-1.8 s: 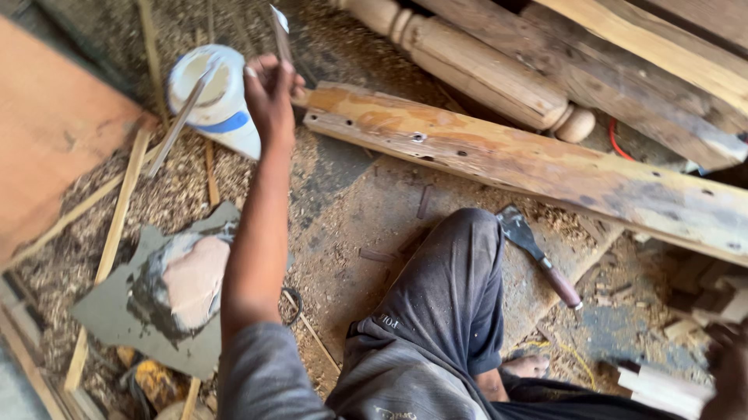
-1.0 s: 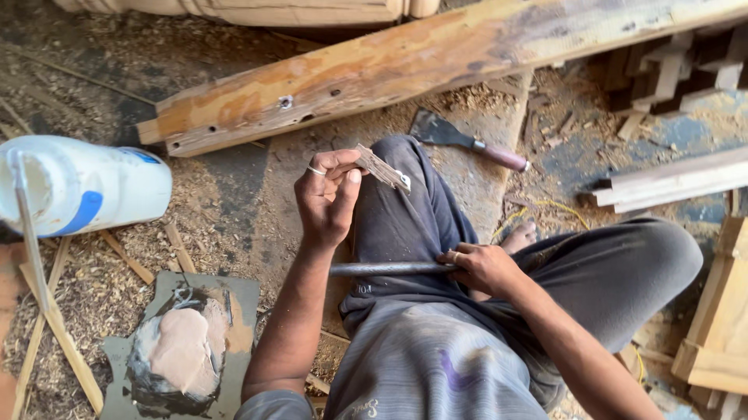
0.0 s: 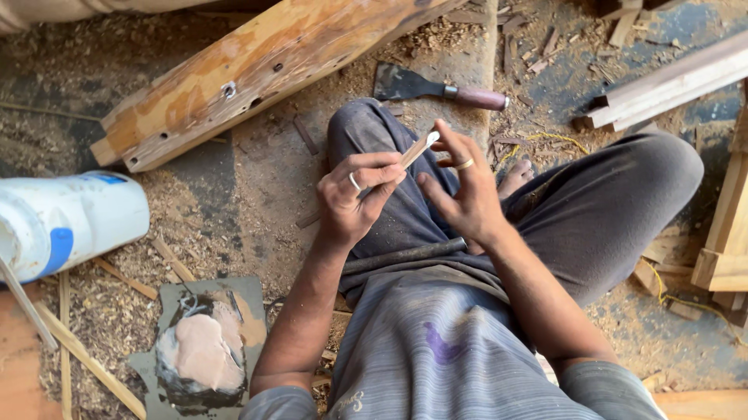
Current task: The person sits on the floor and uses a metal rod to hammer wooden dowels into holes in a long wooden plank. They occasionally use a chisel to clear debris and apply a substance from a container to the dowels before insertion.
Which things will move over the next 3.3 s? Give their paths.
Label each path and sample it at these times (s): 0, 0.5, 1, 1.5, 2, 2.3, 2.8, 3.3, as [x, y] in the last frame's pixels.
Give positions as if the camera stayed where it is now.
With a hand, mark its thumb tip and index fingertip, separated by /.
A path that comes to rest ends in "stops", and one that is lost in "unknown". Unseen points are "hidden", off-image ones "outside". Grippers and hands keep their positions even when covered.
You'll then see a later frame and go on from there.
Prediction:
left hand: [402, 175]/[395, 169] [406, 183]/[414, 177] [414, 180]/[412, 176] [401, 164]/[394, 159] [395, 156]/[386, 152] [394, 155]/[387, 151] [400, 158]/[392, 154] [405, 161]/[399, 161]
right hand: [422, 179]/[440, 122] [437, 185]/[430, 146] [466, 158]/[449, 127] [450, 157]/[451, 120] [438, 159]/[435, 124] [446, 154]/[446, 118] [444, 158]/[444, 119] [449, 161]/[438, 131]

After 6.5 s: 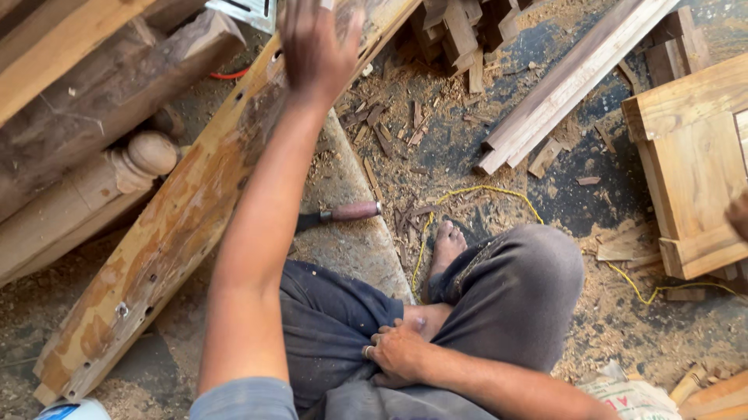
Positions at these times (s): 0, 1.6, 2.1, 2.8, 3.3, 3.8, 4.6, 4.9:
dark metal rod: hidden outside outside outside outside outside [470, 145] [493, 140]
long wooden plank with holes: [222, 163] [238, 151] [239, 153] [235, 152] stops
left hand: [355, 29]/outside [348, 99]/[282, 35] [348, 104]/[280, 37] [346, 100]/[274, 34] [346, 101]/[272, 34] [344, 105]/[271, 38] [359, 110]/[335, 79] [368, 219]/[357, 192]
right hand: [377, 382]/[370, 352] outside outside outside outside outside [472, 174]/[478, 168] [481, 171]/[496, 129]

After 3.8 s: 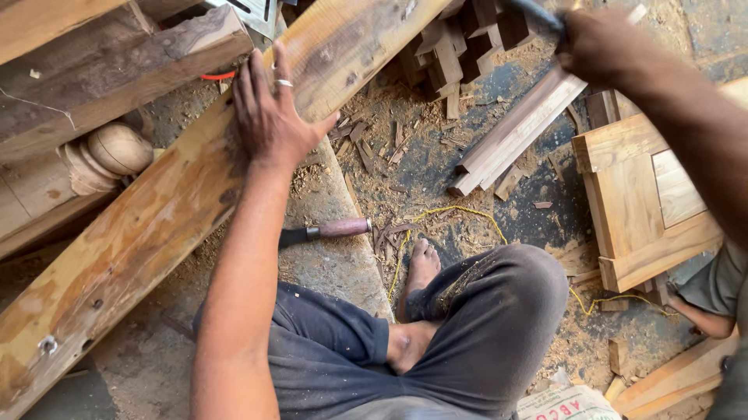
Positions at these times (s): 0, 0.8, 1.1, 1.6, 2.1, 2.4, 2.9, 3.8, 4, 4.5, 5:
dark metal rod: [538, 14] [473, 163] [491, 157] [557, 156] [554, 165] [607, 161] [545, 141] [662, 256] [522, 136] [512, 128] [615, 154]
wide chisel with reddish wooden handle: [311, 232] [311, 232] [298, 231] [529, 177] [489, 73] [486, 67] [487, 57] [473, 46] [462, 40] [459, 35] [609, 190]
left hand: [334, 120]/[270, 44] [352, 126]/[330, 93] [346, 236]/[335, 208] [520, 182]/[541, 169] [487, 97]/[517, 84] [492, 94]/[518, 81] [499, 76]/[521, 68] [485, 71]/[511, 54] [478, 62]/[503, 52] [467, 60]/[497, 41] [606, 166]/[569, 142]
right hand: [580, 28]/[581, 32] [468, 197]/[469, 191] [480, 195]/[489, 156] [551, 188]/[537, 178] [546, 187]/[543, 191] [580, 203]/[577, 180] [482, 203]/[478, 220] [584, 216]/[562, 233] [478, 196]/[483, 214] [465, 195]/[469, 207] [524, 218]/[514, 185]

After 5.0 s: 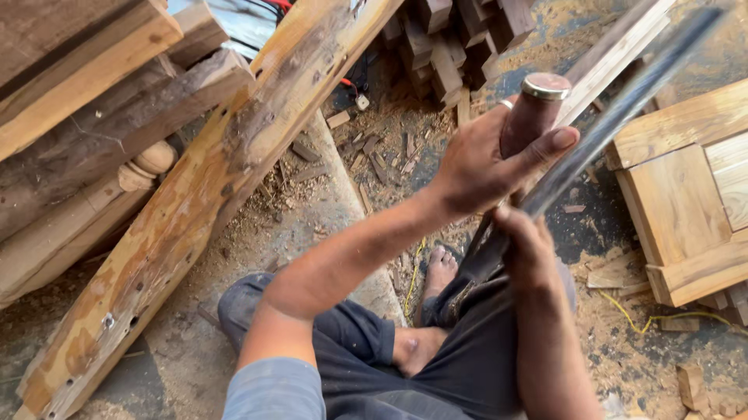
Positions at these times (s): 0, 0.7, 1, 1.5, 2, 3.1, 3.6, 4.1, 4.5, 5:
dark metal rod: [596, 140] [540, 191] [536, 195] [536, 193] [529, 197] [536, 209] [556, 197] [572, 186] [547, 189] [537, 188]
wide chisel with reddish wooden handle: [514, 163] [523, 191] [516, 193] [516, 191] [511, 191] [521, 188] [538, 215] [554, 207] [521, 167] [514, 169]
long wooden plank with holes: [224, 163] [224, 163] [224, 163] [224, 163] [224, 163] hidden hidden [275, 224] [260, 237] [214, 255]
wooden dowel with white glue tip: hidden [356, 8] [352, 7] [357, 9] hidden hidden hidden hidden hidden [333, 165]
left hand: [546, 147]/[535, 131] outside outside outside outside unknown
right hand: [506, 211]/[502, 180] [531, 190]/[502, 171] [527, 189]/[498, 173] [528, 187]/[499, 171] [523, 183]/[495, 170] [533, 179]/[509, 173] [534, 168]/[528, 171] [554, 165]/[550, 165] [538, 157]/[517, 156] [526, 161]/[505, 158]

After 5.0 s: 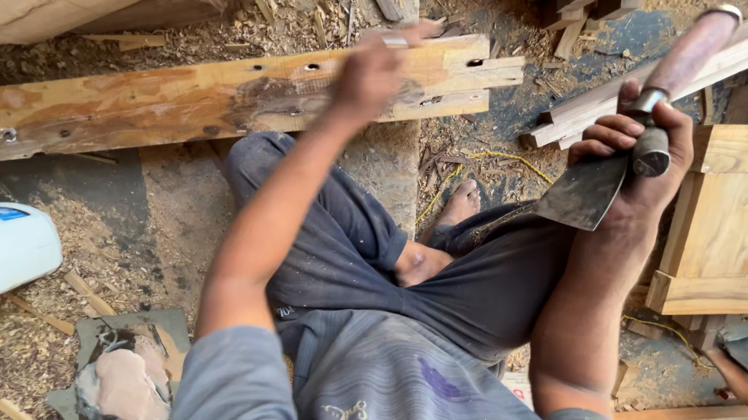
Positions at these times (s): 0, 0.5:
dark metal rod: [654, 146] [521, 142]
wide chisel with reddish wooden handle: [640, 114] [495, 166]
wooden dowel with white glue tip: [427, 29] [294, 42]
left hand: [403, 52]/[417, 46] [303, 46]/[296, 31]
right hand: [663, 109]/[637, 98] [491, 181]/[476, 158]

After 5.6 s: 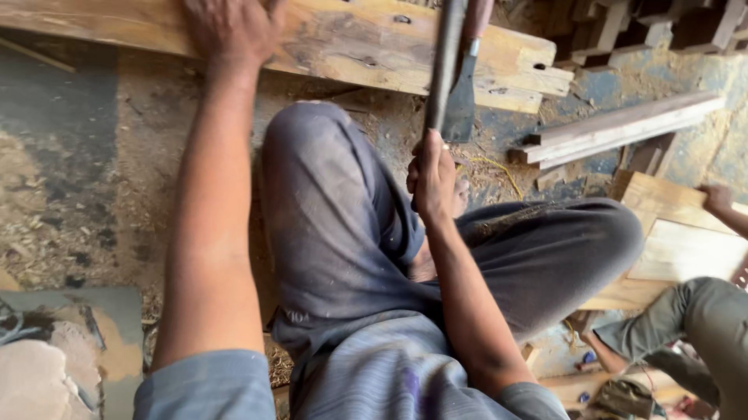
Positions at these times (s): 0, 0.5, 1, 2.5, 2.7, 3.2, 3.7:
dark metal rod: [444, 64] [465, 85] [408, 181] [403, 198] [402, 198] [393, 200] [376, 213]
small brown wooden dowel: hidden hidden hidden [189, 137] [191, 146] [255, 119] [524, 45]
right hand: [440, 141]/[421, 159] [444, 156]/[422, 173] [403, 220]/[395, 236] [394, 233]/[403, 255] [393, 234]/[400, 258] [385, 235]/[390, 248] [370, 248]/[367, 250]

